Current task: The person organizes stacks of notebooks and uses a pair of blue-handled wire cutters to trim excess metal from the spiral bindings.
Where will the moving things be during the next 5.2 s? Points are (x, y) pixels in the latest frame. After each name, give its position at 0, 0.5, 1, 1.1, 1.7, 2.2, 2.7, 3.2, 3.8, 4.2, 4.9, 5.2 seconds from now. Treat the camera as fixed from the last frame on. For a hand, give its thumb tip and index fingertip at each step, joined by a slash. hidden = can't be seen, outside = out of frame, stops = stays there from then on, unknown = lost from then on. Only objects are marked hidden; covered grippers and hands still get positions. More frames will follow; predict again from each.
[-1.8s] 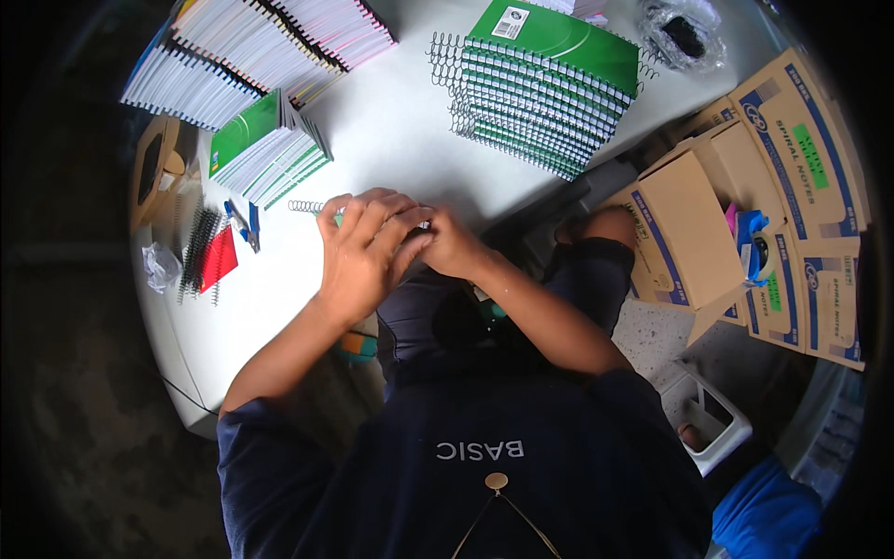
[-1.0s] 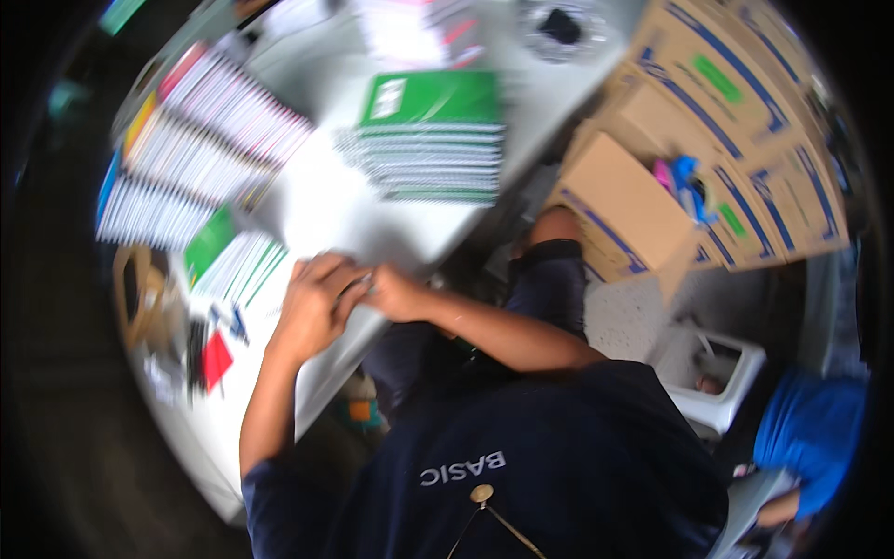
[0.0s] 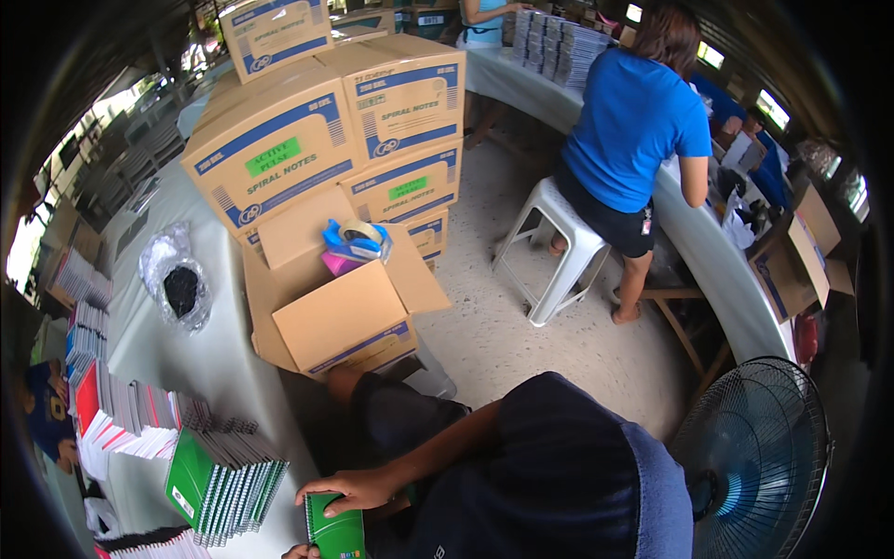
green spiral notebook: (335, 528) (315, 516) outside (147, 503) (188, 481) (203, 462) (201, 484) (187, 511) (189, 508) (199, 514) (199, 510) (208, 514)
tall stack of green spiral notebooks: (223, 482) (223, 482) (223, 482) (223, 482) (223, 482) (226, 474) (223, 494) (205, 520) (206, 517) (227, 510) (225, 511) (234, 514)
left hand: (311, 551)/(305, 549) (336, 528)/(322, 521) outside (174, 534)/(156, 526) (182, 521)/(181, 522) (184, 499)/(215, 476) (202, 518)/(229, 499) outside/(174, 547) (194, 556)/(198, 553) outside/(224, 546) (223, 556)/(229, 530) outside/(240, 535)
right hand: (328, 516)/(296, 501) (329, 495)/(305, 480) (262, 508)/(218, 452) (230, 483)/(197, 422) (221, 459)/(199, 426) (216, 403)/(232, 442) (199, 432)/(208, 467) (221, 490)/(192, 431) (221, 508)/(187, 470) (228, 467)/(241, 459) (215, 475)/(236, 470) (219, 468)/(229, 473)

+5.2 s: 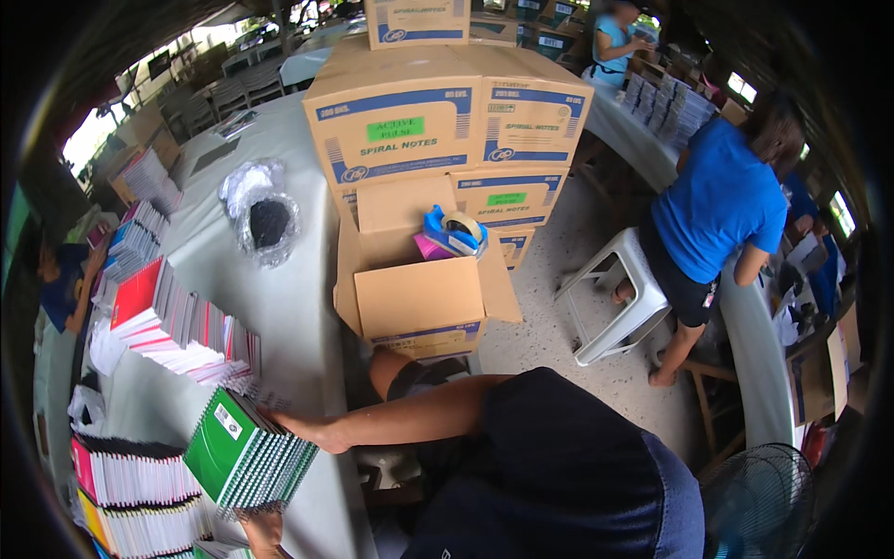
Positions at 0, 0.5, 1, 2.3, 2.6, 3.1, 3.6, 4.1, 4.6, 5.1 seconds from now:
green spiral notebook: (221, 444) (234, 423) (215, 469) stops
tall stack of green spiral notebooks: (249, 453) (258, 438) (250, 474) stops
blue-handled wire cutters: outside outside outside outside (315, 511) (307, 500) (315, 497) (310, 491) (303, 512) (305, 504)
left hand: (225, 498)/(239, 474) (198, 490)/(224, 463) (193, 506)/(214, 500) outside/(301, 558) (301, 513)/(309, 493) (295, 502)/(310, 490) (292, 499)/(314, 478) (287, 494)/(313, 473) (286, 517)/(306, 500) (284, 507)/(312, 483)
right hand: (259, 404)/(260, 412) (290, 394)/(286, 398) (263, 450)/(241, 396) (291, 476)/(274, 470) (280, 477)/(270, 474) (278, 478)/(272, 474) (272, 479)/(273, 482) (275, 474)/(282, 474) (266, 476)/(268, 471) (261, 474)/(264, 471)

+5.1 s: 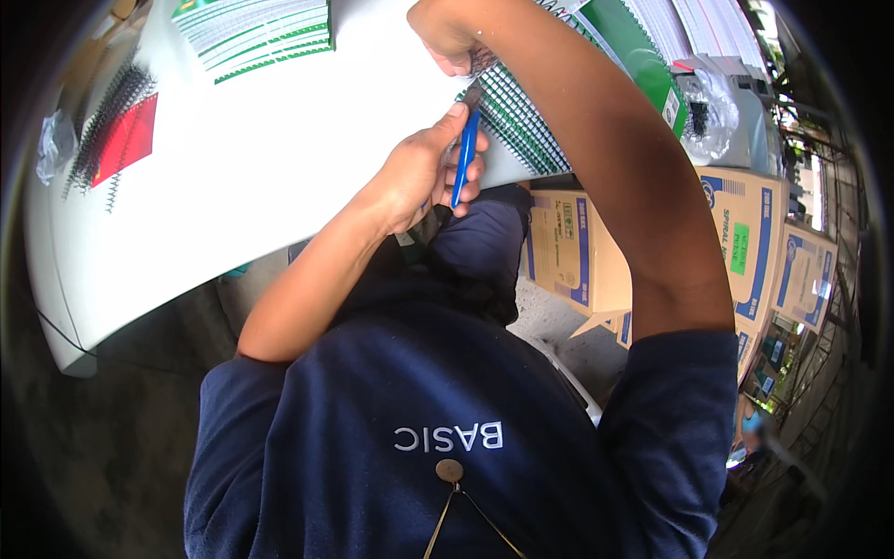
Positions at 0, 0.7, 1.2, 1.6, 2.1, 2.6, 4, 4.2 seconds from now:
blue-handled wire cutters: (465, 140) (482, 130) (478, 128) (485, 125) (496, 129) (496, 127) (508, 115) (505, 119)
bunch of black wire clippings: hidden hidden hidden hidden hidden (472, 41) (520, 24) (519, 27)
left hand: (454, 105)/(497, 152) (461, 93)/(501, 139) (464, 85)/(510, 132) (474, 77)/(515, 129) (478, 81)/(531, 132) (480, 81)/(527, 132) (486, 62)/(542, 118) (482, 72)/(535, 130)
right hand: (466, 62)/(462, 64) (486, 70)/(480, 79) (484, 57)/(472, 66) (490, 58)/(483, 64) (490, 53)/(472, 63) (497, 50)/(467, 58) (514, 36)/(524, 32) (516, 34)/(521, 25)

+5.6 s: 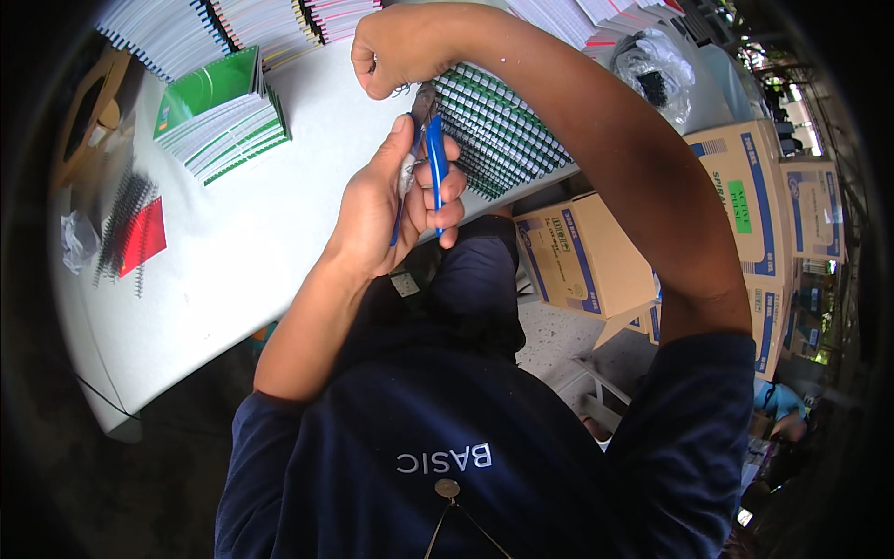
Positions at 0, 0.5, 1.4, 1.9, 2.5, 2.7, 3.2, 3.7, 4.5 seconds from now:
blue-handled wire cutters: (425, 157) (426, 155) (290, 185) (290, 181) (293, 181) (346, 168) (431, 153) (414, 168) (408, 145)
clear plastic bag of black wire scraps: (652, 81) (652, 81) (652, 81) (651, 88) (607, 80) (630, 81) stops
bunch of black wire clippings: (391, 84) (380, 83) (710, 149) hidden hidden hidden hidden hidden hidden
left hand: (394, 121)/(460, 151) (374, 119)/(458, 149) (271, 179)/(298, 169) (285, 180)/(295, 172) (298, 173)/(309, 167) (312, 155)/(361, 160) (408, 117)/(477, 152) (375, 126)/(462, 154) (411, 136)/(412, 164)
right hand: (370, 92)/(386, 84) (355, 87)/(369, 80) (724, 145)/(718, 137) (674, 104)/(675, 120) (589, 126)/(593, 123) (647, 128)/(663, 119) (504, 99)/(494, 74) (492, 113)/(496, 74) (493, 124)/(497, 72)

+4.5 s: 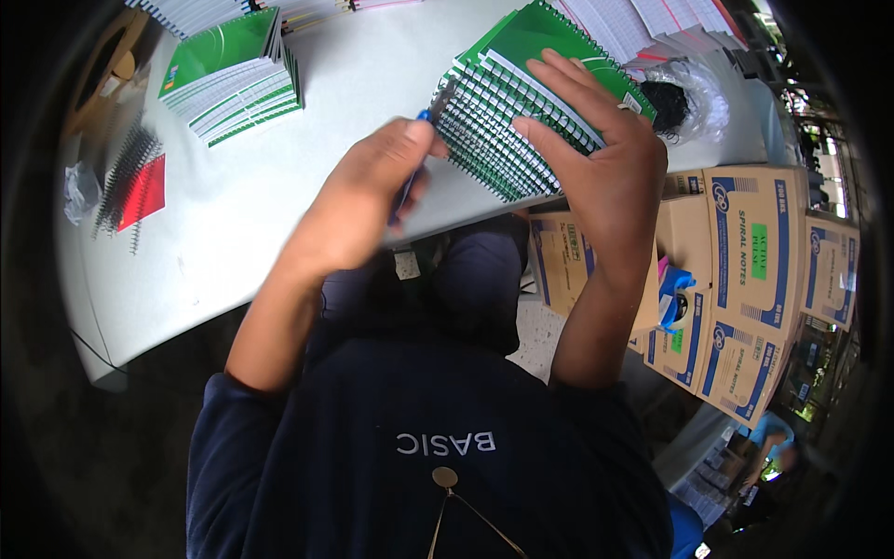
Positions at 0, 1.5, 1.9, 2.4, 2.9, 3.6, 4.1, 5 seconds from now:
blue-handled wire cutters: (425, 133) (406, 167) (416, 135) (412, 136) (415, 139) (406, 145) (409, 151) (409, 178)
left hand: (428, 125)/(427, 153) (394, 121)/(453, 162) (402, 124)/(436, 160) (429, 135)/(418, 140) (414, 133)/(432, 159) (419, 141)/(417, 156) (416, 145)/(423, 166) (412, 140)/(433, 167)

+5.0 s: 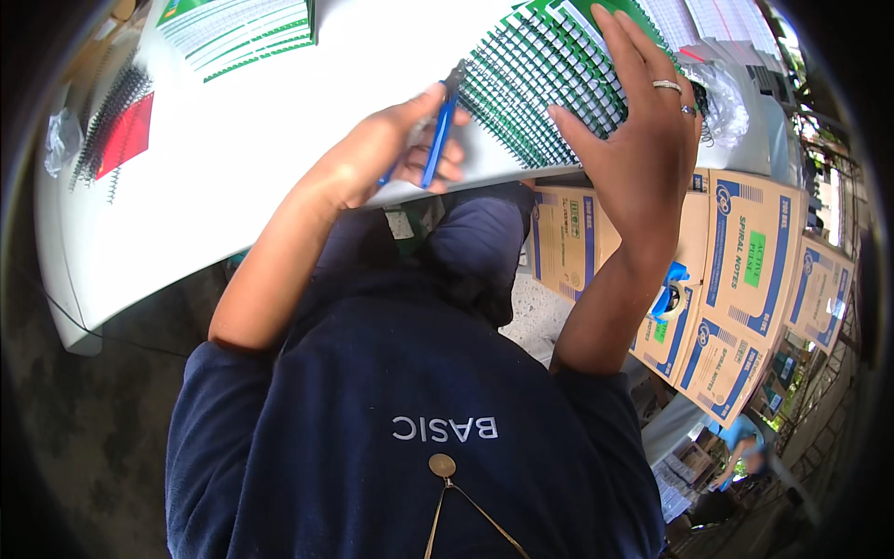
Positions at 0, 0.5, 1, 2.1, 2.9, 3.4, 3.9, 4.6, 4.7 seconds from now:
green spiral notebook: (604, 16) (604, 16) (604, 16) (604, 16) (604, 16) (604, 16) (550, 49) (518, 32) (518, 32)
tall stack of green spiral notebooks: (562, 73) (562, 73) (562, 73) (562, 73) (562, 73) (562, 73) (545, 70) (527, 62) (527, 62)
blue-handled wire cutters: (433, 126) (429, 131) (440, 139) (453, 146) (447, 134) (398, 53) (409, 66) stops
left hand: (436, 88)/(452, 121) (425, 87)/(458, 130) (424, 91)/(452, 134) (423, 93)/(432, 137) (402, 83)/(436, 131) (371, 88)/(336, 83) outside/(499, 31) outside/(463, 2) (398, 24)/(437, 29)
right hand: (575, 113)/(603, 16) (573, 109)/(602, 13) (580, 111)/(603, 21) (574, 101)/(606, 17) (686, 83)/(718, 38) (621, 46)/(564, 47) (591, 82)/(529, 60) (631, 103)/(597, 85) (622, 73)/(577, 53)

